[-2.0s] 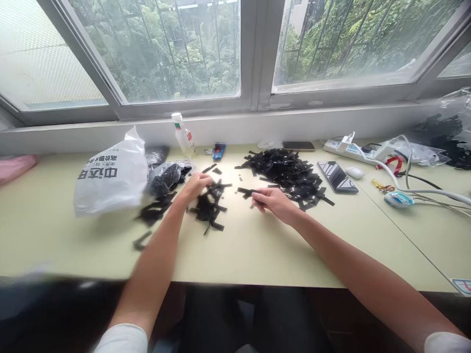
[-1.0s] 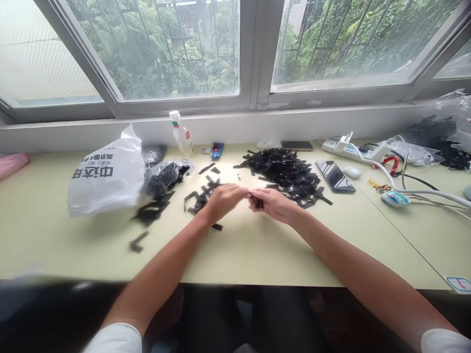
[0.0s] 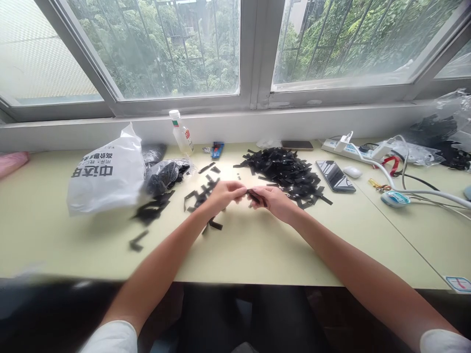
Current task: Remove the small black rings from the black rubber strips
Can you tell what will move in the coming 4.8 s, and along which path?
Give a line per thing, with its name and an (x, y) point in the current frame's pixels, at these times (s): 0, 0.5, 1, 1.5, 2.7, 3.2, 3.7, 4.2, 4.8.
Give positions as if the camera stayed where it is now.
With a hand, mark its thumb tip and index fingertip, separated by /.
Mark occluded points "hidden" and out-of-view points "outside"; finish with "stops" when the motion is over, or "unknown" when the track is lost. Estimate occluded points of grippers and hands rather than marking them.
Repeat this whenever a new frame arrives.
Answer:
black rubber strip: (253, 195) (255, 199) (257, 198) (259, 201) (257, 200) (253, 201) (258, 201) (248, 193) (227, 204)
left hand: (248, 190)/(248, 193) (249, 194)/(251, 195) (253, 198)/(254, 192) (252, 197)/(255, 195) (254, 198)/(258, 197) (248, 192)/(247, 197) (251, 195)/(252, 198) (244, 192)/(245, 196) (221, 199)/(219, 202)
right hand: (254, 188)/(249, 195) (252, 193)/(252, 202) (252, 197)/(257, 203) (254, 198)/(255, 205) (254, 185)/(253, 201) (254, 186)/(251, 200) (255, 197)/(257, 201) (258, 196)/(256, 198) (261, 182)/(257, 192)

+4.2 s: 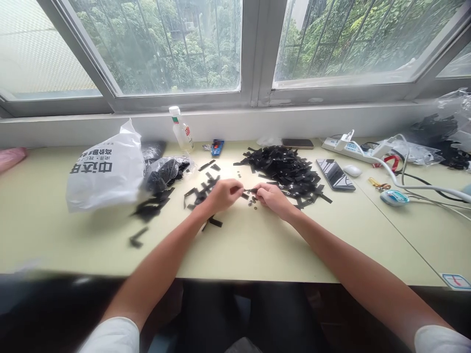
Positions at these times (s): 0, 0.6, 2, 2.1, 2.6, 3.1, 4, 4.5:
black rubber strip: (249, 190) (228, 201) (228, 201) (228, 201) hidden hidden hidden hidden
black rubber strip: hidden hidden hidden (208, 176) (246, 192) (250, 192) (231, 188) (229, 187)
left hand: (244, 190)/(245, 193) (220, 196)/(218, 200) (204, 179)/(208, 180) (204, 177)/(206, 177) (249, 194)/(253, 192) (249, 194)/(251, 193) (224, 184)/(226, 186) (194, 197)/(194, 202)
right hand: (258, 194)/(255, 195) (261, 180)/(257, 190) (261, 183)/(256, 187) (261, 183)/(256, 187) (251, 192)/(246, 183) (254, 195)/(249, 195) (256, 193)/(255, 197) (257, 187)/(253, 191)

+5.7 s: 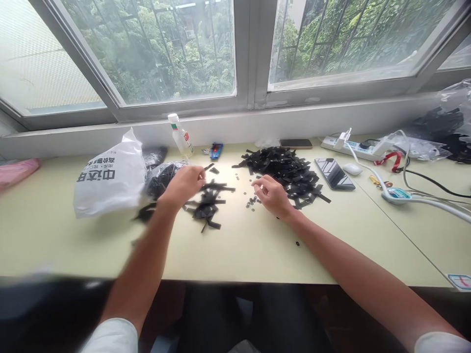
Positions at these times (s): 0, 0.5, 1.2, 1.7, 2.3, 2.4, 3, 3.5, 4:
black rubber strip: (205, 172) (245, 192) (246, 197) (246, 197) (249, 197) (249, 195) (246, 191) (246, 193) (251, 194)
left hand: (206, 182)/(207, 182) (248, 194)/(246, 192) (251, 198)/(252, 196) (252, 197)/(253, 195) (251, 196)/(252, 193) (250, 195)/(250, 193) (242, 194)/(249, 196) (241, 197)/(250, 197) (245, 199)/(255, 199)
right hand: (255, 186)/(251, 188) (248, 194)/(244, 192) (255, 197)/(252, 200) (256, 195)/(254, 200) (254, 195)/(251, 198) (252, 194)/(250, 197) (248, 191)/(249, 197) (249, 191)/(250, 202) (252, 196)/(260, 199)

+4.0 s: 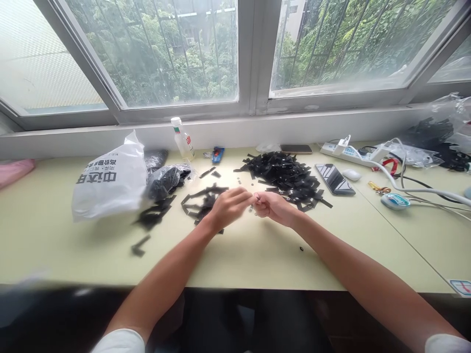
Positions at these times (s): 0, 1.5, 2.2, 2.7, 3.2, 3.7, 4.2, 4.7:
black rubber strip: hidden hidden hidden (211, 188) (214, 184) (252, 201) (249, 202) (246, 200)
small black ring: (301, 249) (284, 216) hidden hidden hidden hidden hidden hidden
left hand: (250, 203)/(260, 203) (301, 264)/(300, 227) (224, 187)/(230, 187) (213, 192)/(215, 186) (217, 183)/(214, 179) (250, 205)/(250, 209) (248, 203)/(248, 207) (247, 206)/(253, 191)
right hand: (257, 200)/(265, 203) (278, 172)/(273, 183) (265, 183)/(263, 192) (264, 184)/(261, 193) (261, 186)/(258, 193) (257, 188)/(248, 199) (252, 202)/(248, 207) (253, 203)/(251, 208)

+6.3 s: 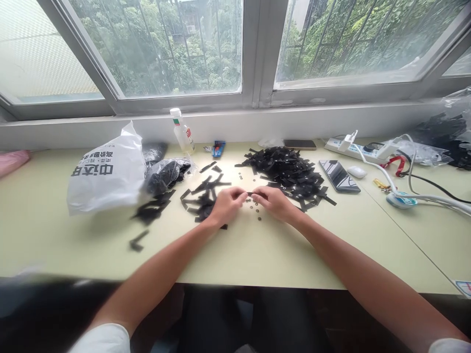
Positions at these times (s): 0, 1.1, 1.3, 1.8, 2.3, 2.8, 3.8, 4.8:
black rubber strip: hidden (227, 177) (241, 187) (248, 190) (253, 199) (247, 201) (253, 199) (241, 191)
left hand: (248, 194)/(248, 198) (223, 178)/(226, 178) (237, 186)/(240, 189) (241, 191)/(243, 191) (246, 199)/(254, 198) (243, 198)/(246, 201) (245, 202)/(252, 205) (228, 187)/(229, 190)
right hand: (253, 196)/(253, 200) (259, 191)/(256, 188) (255, 191)/(252, 184) (255, 193)/(253, 197) (254, 191)/(253, 203) (251, 195)/(246, 206) (258, 200)/(262, 206) (255, 195)/(251, 199)

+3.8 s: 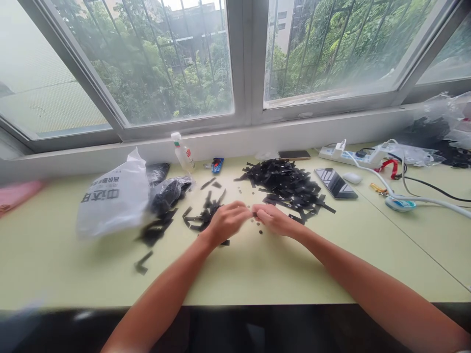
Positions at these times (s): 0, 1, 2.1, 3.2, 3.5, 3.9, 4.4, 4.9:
black rubber strip: (253, 213) (242, 205) hidden hidden hidden hidden hidden hidden
black rubber strip: hidden hidden (219, 197) (247, 211) (248, 209) (248, 208) (252, 213) (230, 207)
left hand: (246, 216)/(253, 219) (229, 202)/(230, 205) (212, 203)/(214, 206) (244, 212)/(247, 211) (245, 212)/(248, 211) (248, 209)/(248, 206) (255, 217)/(254, 218) (227, 208)/(225, 211)
right hand: (258, 213)/(262, 219) (255, 208)/(252, 212) (257, 208)/(253, 209) (251, 213)/(248, 215) (252, 212)/(250, 216) (255, 211)/(249, 212) (256, 214)/(253, 223) (255, 209)/(251, 211)

